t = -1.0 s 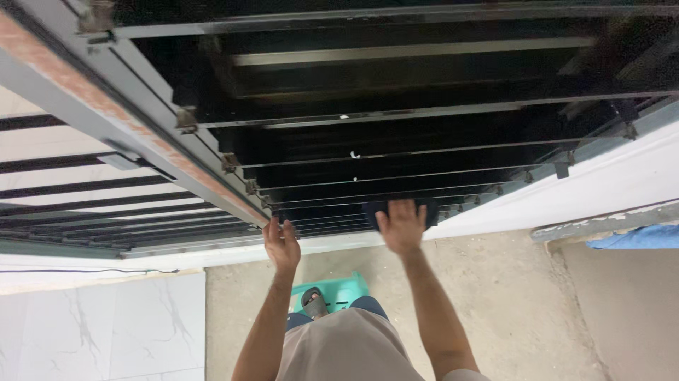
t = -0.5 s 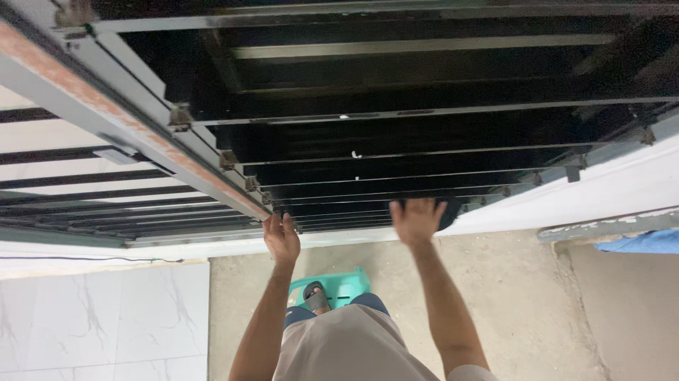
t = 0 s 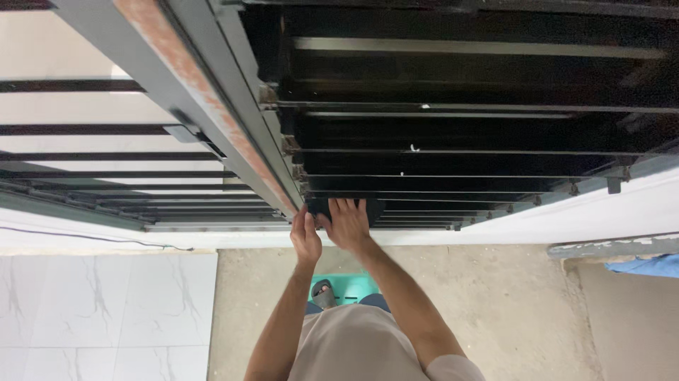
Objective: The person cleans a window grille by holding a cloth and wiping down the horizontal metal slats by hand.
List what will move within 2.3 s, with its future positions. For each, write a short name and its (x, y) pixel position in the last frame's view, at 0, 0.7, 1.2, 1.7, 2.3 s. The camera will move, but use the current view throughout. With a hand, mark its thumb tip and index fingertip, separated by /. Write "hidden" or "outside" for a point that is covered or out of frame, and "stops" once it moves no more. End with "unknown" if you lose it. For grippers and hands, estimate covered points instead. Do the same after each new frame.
dark navy cleaning cloth: (344, 210) (405, 211) (480, 218) (366, 211) (349, 211)
right hand: (320, 216)/(332, 192) (375, 220)/(391, 199) (443, 215)/(468, 198) (333, 225)/(352, 199) (321, 228)/(331, 201)

